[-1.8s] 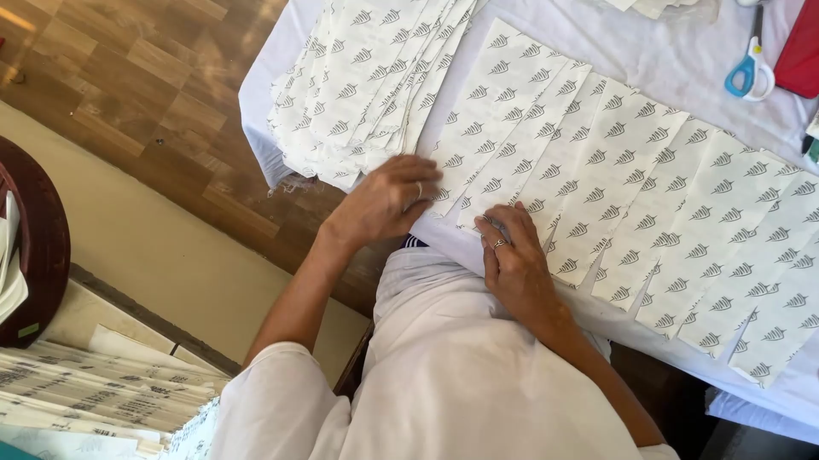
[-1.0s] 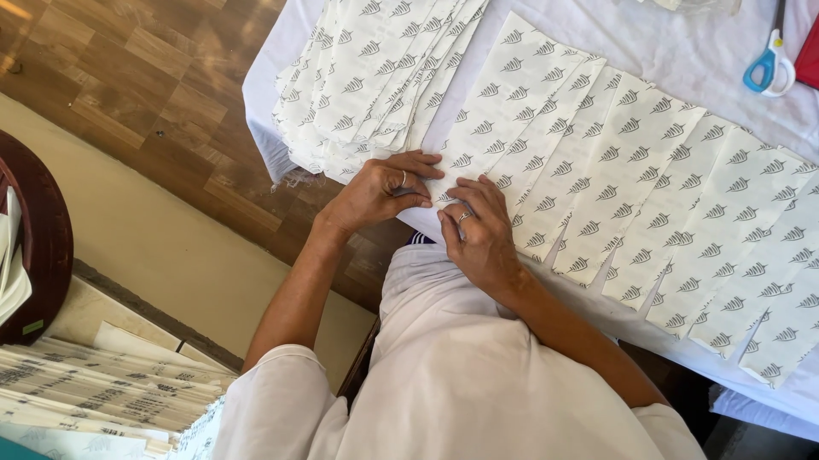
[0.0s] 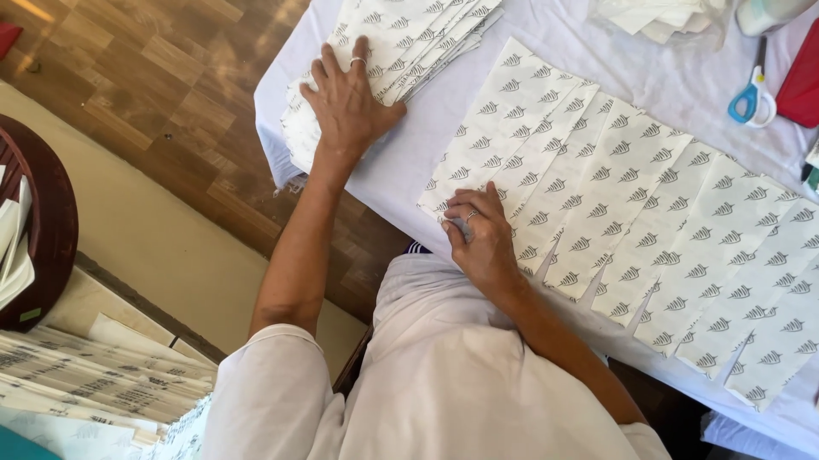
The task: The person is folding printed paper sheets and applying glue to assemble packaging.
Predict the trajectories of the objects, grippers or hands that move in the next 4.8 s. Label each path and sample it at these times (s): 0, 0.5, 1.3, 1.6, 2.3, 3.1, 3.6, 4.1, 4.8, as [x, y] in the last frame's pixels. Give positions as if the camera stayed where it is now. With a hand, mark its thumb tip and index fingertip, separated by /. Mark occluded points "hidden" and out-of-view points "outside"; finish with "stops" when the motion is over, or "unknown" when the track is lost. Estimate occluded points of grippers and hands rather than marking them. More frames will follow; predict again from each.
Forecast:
stack of printed paper sheets: [381, 54] [362, 64] [357, 77] stops
tapered printed paper sheet: hidden [375, 47] [457, 97] [453, 101] [447, 102] [442, 102] [427, 105] stops
left hand: [400, 110]/[361, 42] [361, 92]/[374, 77] [444, 126]/[452, 110] [388, 164]/[393, 164] [378, 185]/[382, 179] [381, 176]/[392, 168] [386, 184]/[407, 171] [645, 268]/[643, 276] [753, 390]/[775, 371]
right hand: [447, 220]/[449, 218] [447, 218]/[447, 217] [443, 221]/[442, 211] [443, 216]/[436, 208] [388, 197]/[395, 194] [397, 193]/[401, 191] [455, 202]/[463, 184] outside outside

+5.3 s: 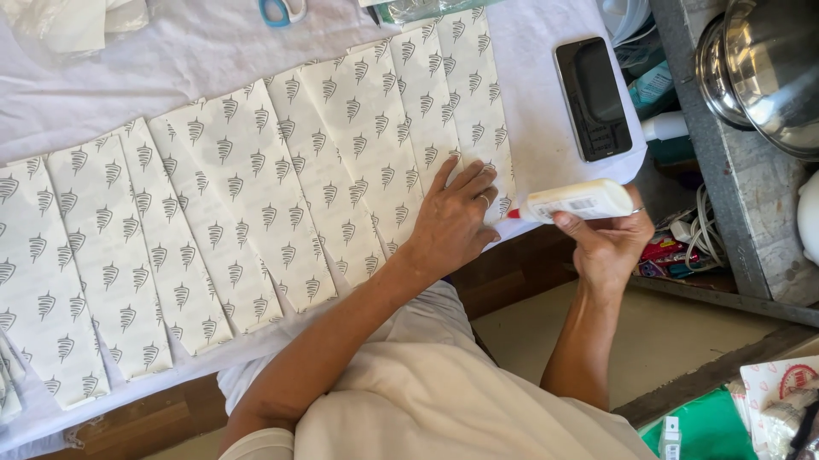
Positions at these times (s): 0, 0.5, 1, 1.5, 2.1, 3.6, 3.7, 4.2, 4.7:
white glue bottle with red tip: [578, 202] [595, 202] [556, 207] [558, 203] [580, 201] [547, 212] [544, 215] [505, 226] [531, 221]
left hand: [494, 234]/[493, 193] [500, 232]/[494, 191] [479, 207]/[491, 190] [477, 204]/[493, 190] [454, 212]/[460, 203] [449, 241]/[447, 225] [455, 245]/[455, 223] [454, 258]/[456, 220] [447, 236]/[455, 219]
right hand: [556, 213]/[591, 194] [572, 210]/[609, 195] [536, 218]/[569, 200] [539, 214]/[570, 194] [566, 202]/[599, 181] [532, 222]/[562, 196] [529, 226]/[557, 203] [486, 244]/[511, 222] [509, 239]/[539, 215]

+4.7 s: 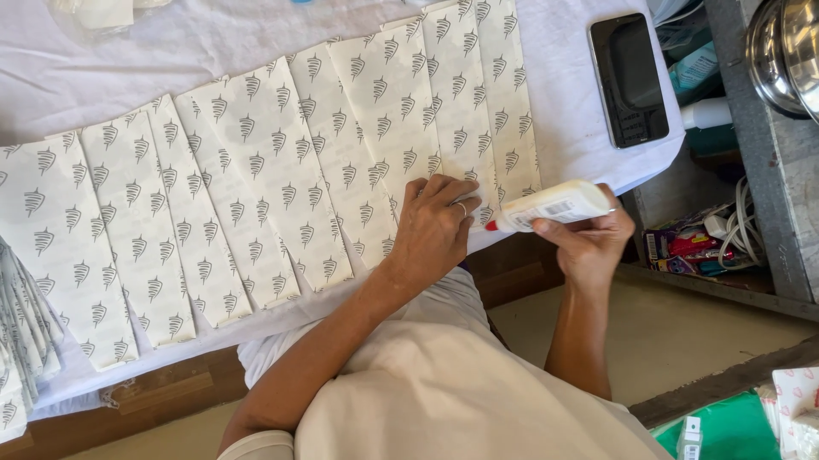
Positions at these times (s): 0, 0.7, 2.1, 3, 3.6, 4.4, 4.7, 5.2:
white glue bottle with red tip: [555, 207] [529, 208] [515, 218] [479, 224] [472, 220] [460, 223] [431, 236] [482, 215]
left hand: [468, 218]/[477, 201] [461, 210]/[476, 200] [431, 252]/[425, 221] [412, 230]/[423, 220] [364, 251]/[362, 242] [379, 268]/[364, 243] [362, 254]/[364, 244] [353, 256]/[360, 246]
right hand: [532, 223]/[566, 200] [509, 223]/[539, 199] [500, 236]/[526, 210] [465, 245]/[487, 220] [459, 239]/[484, 211] [451, 240]/[468, 214] [421, 255]/[439, 227] [471, 229]/[493, 201]

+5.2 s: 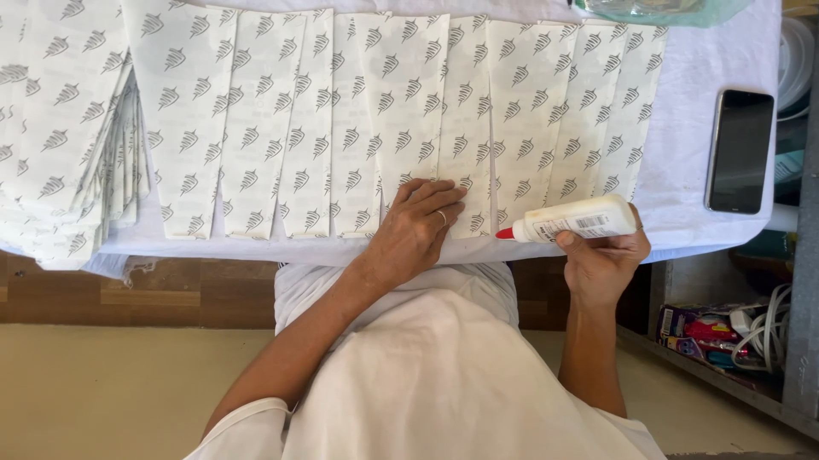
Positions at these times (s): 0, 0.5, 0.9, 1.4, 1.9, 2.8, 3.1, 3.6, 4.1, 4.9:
white glue bottle with red tip: [576, 221] [469, 215] [459, 213] [449, 219] [469, 217] [475, 224] [449, 222] [485, 206] [396, 208] [399, 211]
left hand: [454, 213]/[464, 207] [399, 242]/[394, 223] [400, 252]/[393, 221] [392, 225]/[396, 221] [386, 222]/[395, 220] [388, 236]/[393, 221] [377, 229]/[393, 222] [331, 212]/[334, 209] [344, 256]/[333, 223] [341, 237]/[334, 222]
right hand: [560, 231]/[591, 212] [457, 235]/[481, 214] [451, 235]/[471, 209] [437, 237]/[459, 214] [455, 236]/[479, 210] [465, 241]/[491, 219] [437, 239]/[462, 215] [468, 222]/[497, 195] [391, 230]/[409, 203] [394, 230]/[411, 206]

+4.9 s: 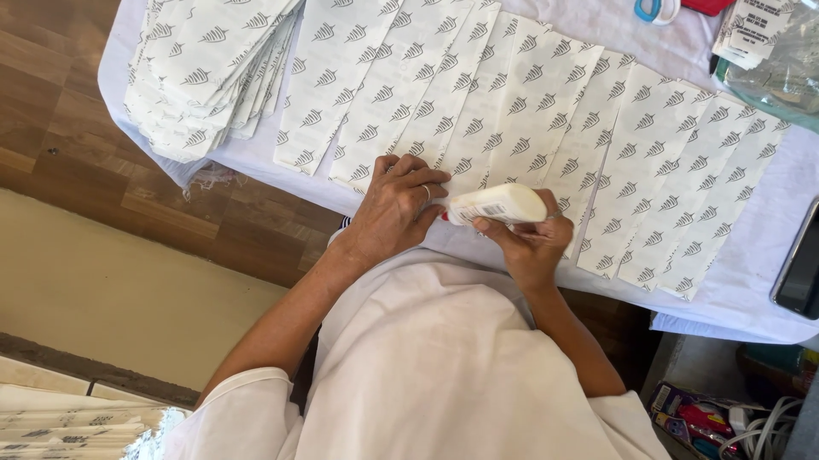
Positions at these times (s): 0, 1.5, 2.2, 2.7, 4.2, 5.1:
white glue bottle with red tip: [496, 206] [467, 186] [442, 183] [468, 190] [409, 164] [359, 150]
left hand: [443, 212]/[442, 196] [385, 207]/[389, 185] [387, 214]/[391, 184] [394, 199]/[392, 182] [338, 190]/[338, 173] [326, 200]/[326, 174]
right hand: [484, 223]/[510, 205] [461, 208]/[483, 190] [433, 203]/[457, 182] [459, 210]/[484, 190] [403, 190]/[425, 167] [353, 173]/[371, 149]

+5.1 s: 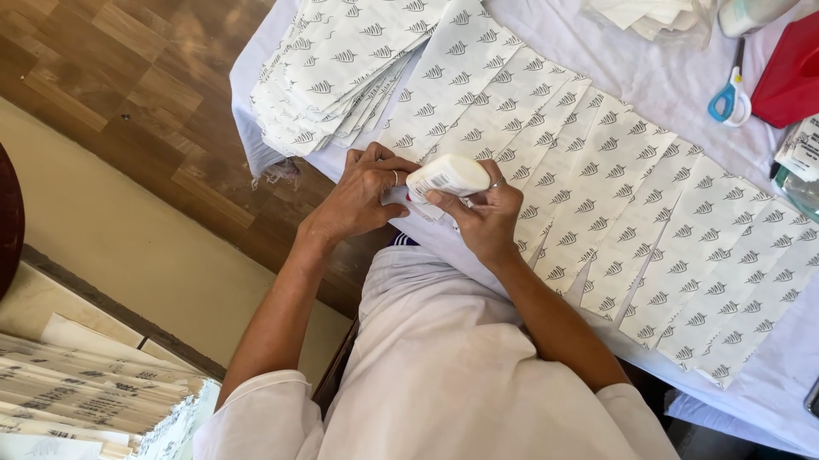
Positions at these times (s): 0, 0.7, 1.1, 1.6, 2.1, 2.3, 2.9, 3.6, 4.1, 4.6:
white glue bottle with red tip: [448, 179] [460, 185] [455, 182] [494, 173] [441, 167] [427, 169] [429, 165] [444, 162] [428, 167] [430, 166]
left hand: [407, 216]/[413, 193] [416, 203]/[423, 191] [412, 197]/[418, 192] [367, 161]/[374, 159] [370, 166]/[368, 162] [359, 179]/[367, 163] [348, 186]/[366, 163] [364, 178]/[368, 161] [366, 178]/[368, 161] [356, 169]/[368, 159]
right hand: [436, 198]/[458, 181] [450, 204]/[473, 185] [440, 199]/[464, 178] [471, 190]/[502, 167] [431, 186]/[451, 164] [418, 186]/[436, 165] [424, 181]/[441, 161] [436, 179]/[454, 162] [421, 181]/[440, 165] [422, 182]/[439, 164]

